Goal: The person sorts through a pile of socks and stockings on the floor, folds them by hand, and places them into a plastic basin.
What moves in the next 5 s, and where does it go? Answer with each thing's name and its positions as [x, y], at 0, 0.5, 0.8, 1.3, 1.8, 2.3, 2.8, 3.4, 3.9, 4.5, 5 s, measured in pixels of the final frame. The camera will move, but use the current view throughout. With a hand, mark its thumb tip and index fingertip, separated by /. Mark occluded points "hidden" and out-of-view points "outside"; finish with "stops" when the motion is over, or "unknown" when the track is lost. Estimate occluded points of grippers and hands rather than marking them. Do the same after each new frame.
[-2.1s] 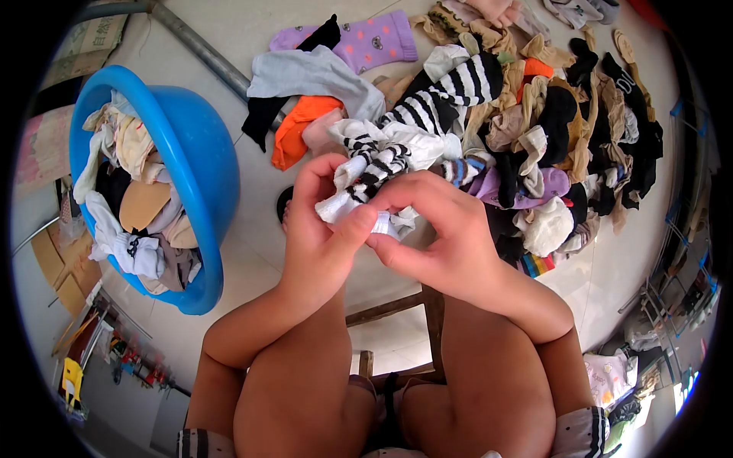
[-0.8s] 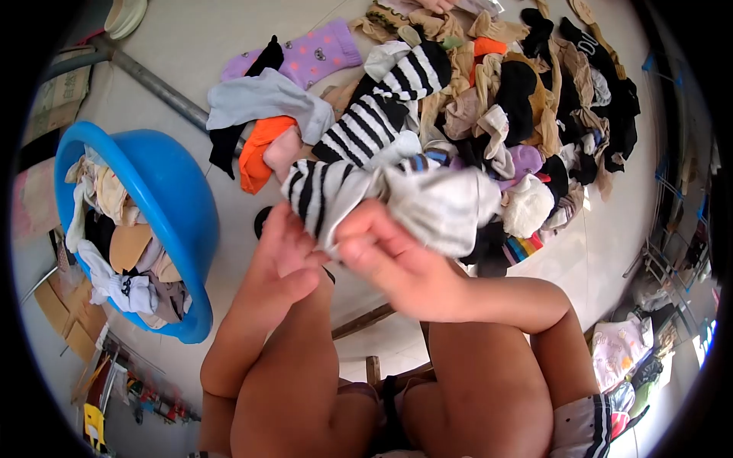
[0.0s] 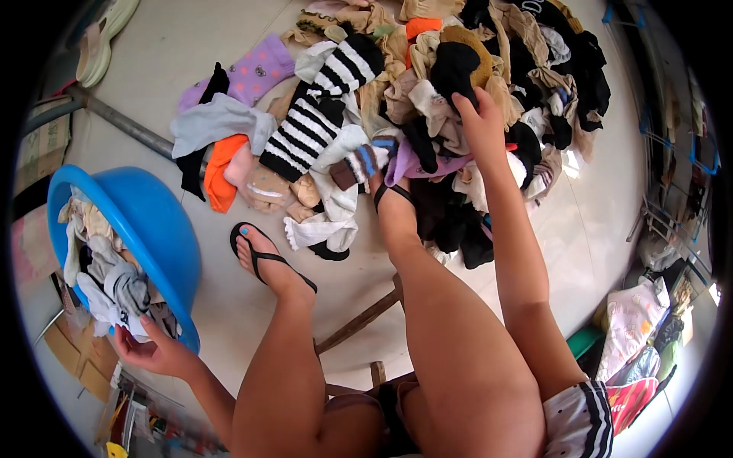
black sock: [455, 71] [332, 151] [330, 139] [238, 155] [255, 153] [257, 139] [289, 143] stops
blue and brown striped fuzzy sock: [361, 163] [371, 157] [376, 154] [383, 150] [545, 53] [541, 59] stops
sheer beige stocking: hidden hidden hidden hidden [382, 97] [407, 87] [138, 215] [102, 278] stops
small sheer black sock: hidden hidden hidden hidden [390, 114] [390, 114] [390, 114] [386, 113] [382, 123] [285, 211] hidden
left hand: [136, 320]/[116, 325] [336, 266]/[276, 171] [287, 235]/[284, 204] [215, 219]/[190, 189] [239, 215]/[220, 187] [257, 203]/[230, 163] [135, 248]/[130, 232] [191, 258]/[166, 234] [259, 244]/[266, 196] [285, 228]/[279, 183] [351, 265]/[350, 229]
right hand: [457, 99]/[462, 92] [405, 99]/[331, 98] [418, 92]/[378, 73] [432, 152]/[431, 128] [513, 89]/[529, 65] [425, 101]/[424, 88] [274, 241]/[250, 223] [398, 123]/[394, 106] [401, 126]/[384, 115] [392, 152]/[389, 132] [553, 66]/[571, 62]

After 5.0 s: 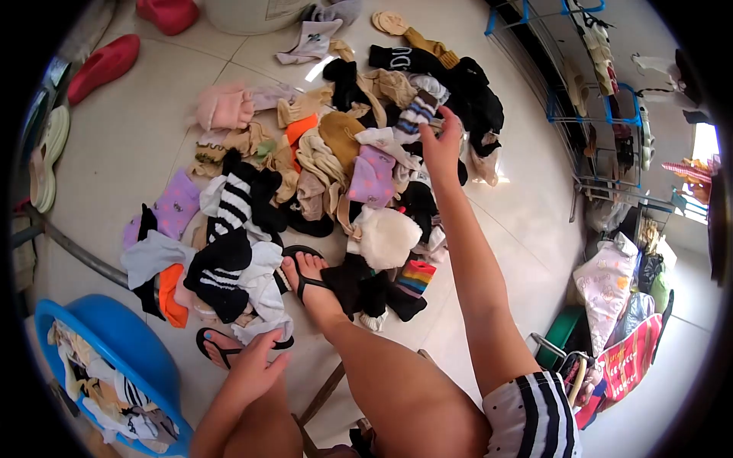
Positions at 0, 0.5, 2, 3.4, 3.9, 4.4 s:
blue and brown striped fuzzy sock: [417, 112] [361, 143] [251, 306] [241, 403] [215, 328] [101, 427]
blue and brown striped fuzzy sock: [444, 141] [444, 141] [343, 180] [196, 369] [207, 277] [86, 398]
left hand: [287, 356]/[278, 328] [288, 345]/[281, 322] [241, 337]/[230, 312] [240, 431]/[268, 399] [183, 351]/[192, 320] [119, 440]/[109, 445]
right hand: [419, 126]/[438, 111] [356, 180]/[353, 161] [294, 194]/[295, 158] [200, 346]/[199, 340] [214, 293]/[217, 283] [177, 248]/[171, 228]

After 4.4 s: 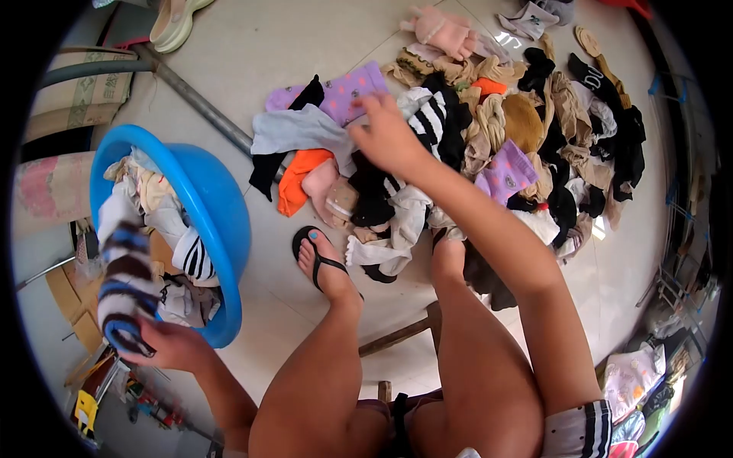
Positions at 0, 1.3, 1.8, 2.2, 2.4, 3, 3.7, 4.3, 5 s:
blue and brown striped fuzzy sock: [126, 286] [149, 230] stops
blue and brown striped fuzzy sock: [124, 246] [136, 225] stops
purple dotted sock: [349, 93] [496, 183] [356, 207] [337, 202] [334, 184] [321, 187] [347, 188] [311, 188] [343, 242]
purple dotted sock: [506, 174] [516, 175] [368, 235] [414, 219] [352, 222] [322, 208] [363, 202] [346, 209] [398, 261]
left hand: [144, 309]/[124, 310] [338, 266]/[345, 250] [331, 228]/[343, 207] [332, 259]/[333, 232] [336, 260]/[350, 238] [334, 254]/[341, 217] [339, 238]/[346, 213] [313, 220]/[331, 196] [372, 224]/[396, 206]
right hand: [356, 130]/[355, 109] [521, 165]/[525, 153] [356, 302]/[349, 288] [431, 273]/[474, 197] [338, 312]/[331, 289] [345, 266]/[348, 238] [364, 242]/[364, 227] [379, 223]/[374, 225] [442, 196]/[441, 202]

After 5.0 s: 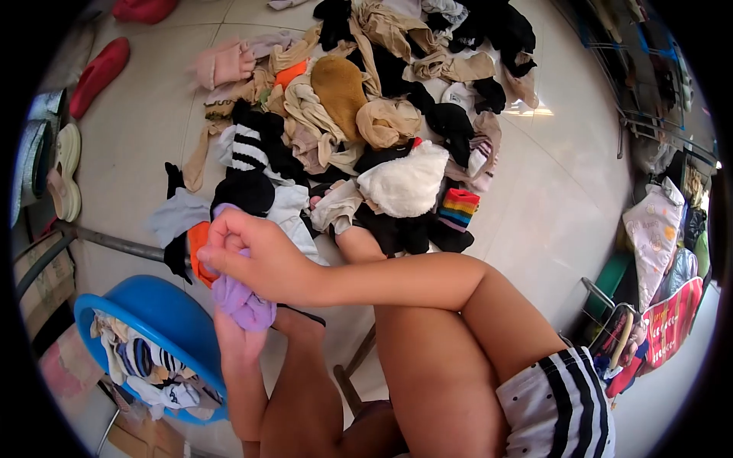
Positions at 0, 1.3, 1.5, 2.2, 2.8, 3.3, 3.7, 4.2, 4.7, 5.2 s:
blue and brown striped fuzzy sock: [135, 356] [135, 356] [136, 353] [182, 298] [234, 299] [261, 292] [257, 293] [269, 288] [247, 302] [202, 285]
blue and brown striped fuzzy sock: [128, 358] [128, 358] [128, 358] [242, 297] [267, 330] [293, 319] [291, 318] [306, 303] [280, 304] [267, 361]
purple dotted sock: [240, 295] [101, 353] stops
purple dotted sock: [246, 303] [94, 366] [98, 369] hidden hidden hidden hidden hidden hidden hidden
maroon striped white sock: [482, 155] [482, 155] [482, 155] [482, 155] [482, 155] [458, 125] [396, 150] [362, 168] [244, 264] [216, 335]
left hand: [220, 283]/[236, 254] [122, 377]/[108, 385] [141, 359]/[118, 357] [159, 331]/[167, 287] [200, 297]/[223, 283] [226, 280]/[248, 269] [227, 286]/[239, 271] [252, 293]/[241, 271] [215, 293]/[205, 274] [210, 365]/[203, 312]
right hand: [207, 252]/[220, 252] [230, 289]/[214, 263] [240, 251]/[229, 231] [213, 323]/[201, 290] [487, 143]/[512, 137] [467, 139]/[485, 109] [407, 159]/[417, 129] [377, 189]/[381, 156] [273, 279]/[254, 234] [248, 343]/[220, 302]

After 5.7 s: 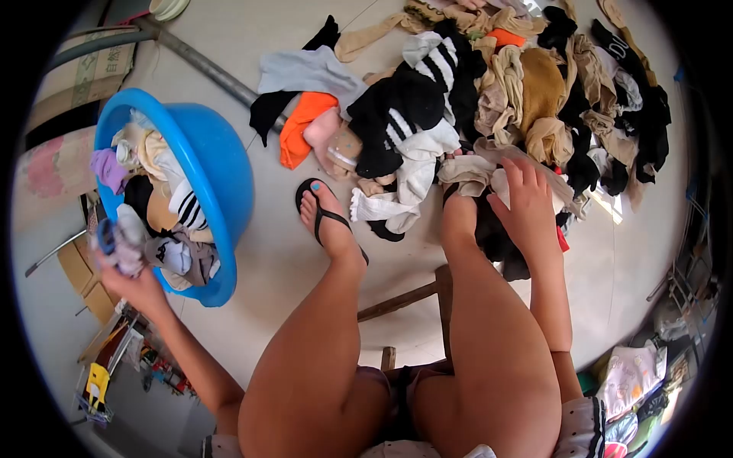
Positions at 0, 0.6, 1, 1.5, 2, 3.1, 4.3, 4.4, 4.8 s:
black sock: [395, 112] [420, 85] [567, 83] hidden hidden hidden hidden hidden hidden
blue and brown striped fuzzy sock: [111, 240] [204, 283] stops
maroon striped white sock: [126, 240] [192, 250] stops
black and white striped fuzzy sock: [439, 64] [468, 76] [572, 95] [572, 95] [558, 84] hidden hidden hidden hidden
small white sock: hidden hidden hidden hidden [644, 93] [644, 93] [570, 161] [520, 190] [339, 175]
long beige tights: [593, 74] [593, 74] [593, 74] [593, 74] [584, 57] [455, 93] [455, 93] [455, 93] [440, 84]
left hand: [141, 248]/[112, 236] [222, 231]/[164, 208] [348, 144]/[328, 115] [363, 148]/[334, 104] [381, 154]/[386, 88] [349, 159]/[352, 143] [355, 221]/[360, 196] [377, 225]/[380, 197] [357, 174]/[364, 159]
right hand: [495, 197]/[502, 155] [475, 90]/[484, 51] [559, 115]/[604, 105] [468, 127]/[476, 78] [583, 84]/[595, 79] [616, 107]/[627, 102] [571, 159]/[579, 144] [501, 231]/[496, 204] [533, 118]/[543, 86]

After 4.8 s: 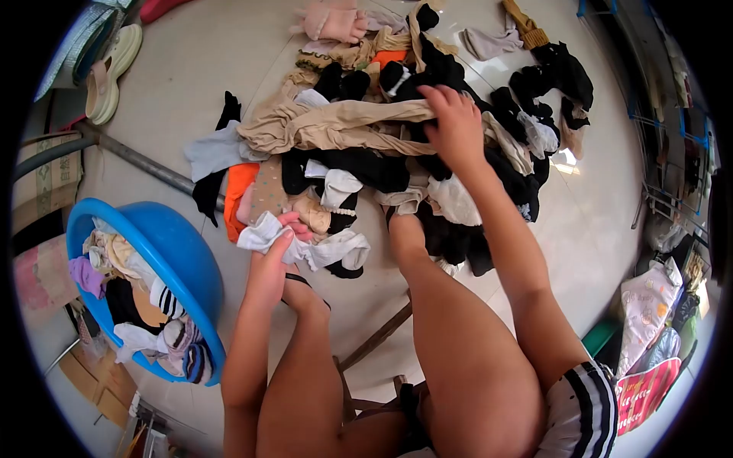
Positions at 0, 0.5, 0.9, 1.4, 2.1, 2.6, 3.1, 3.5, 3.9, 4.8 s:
small white sock: [273, 237] [277, 250] [287, 251] [289, 252] [290, 252] [293, 240] [245, 204] stops
long beige tights: [344, 124] [496, 61] [417, 54] stops
cream stockings: [404, 95] [404, 95] [410, 95] [459, 95] stops
mustard sock: [434, 94] [434, 94] [470, 112] [511, 138] [505, 134] [499, 130] stops
pinkish-brown stocking: hidden [376, 128] [376, 128] [376, 128] [482, 100] [425, 98] stops
black sock: hidden hidden hidden hidden [398, 126] [398, 118] [347, 162] [348, 171] [339, 226] [642, 122]
long black sock: [349, 166] [349, 166] [349, 166] [349, 166] [349, 166] [349, 166] [349, 166] [349, 166] [349, 166] [324, 148]
left hand: [290, 231]/[294, 216] [281, 239]/[299, 229] [293, 243]/[313, 235] [289, 247]/[297, 234] [289, 257]/[288, 239] [288, 252]/[283, 236] [279, 247]/[252, 212] [256, 206]/[271, 206] [292, 194]/[338, 188] [295, 137]/[278, 126]
right hand: [433, 121]/[431, 88] [533, 99]/[563, 91] [441, 112]/[436, 95] [534, 117]/[551, 100] [503, 96]/[509, 82] [393, 137]/[412, 98] [406, 149]/[403, 105] [430, 136]/[404, 113] [432, 221]/[368, 206] [507, 107]/[504, 104]

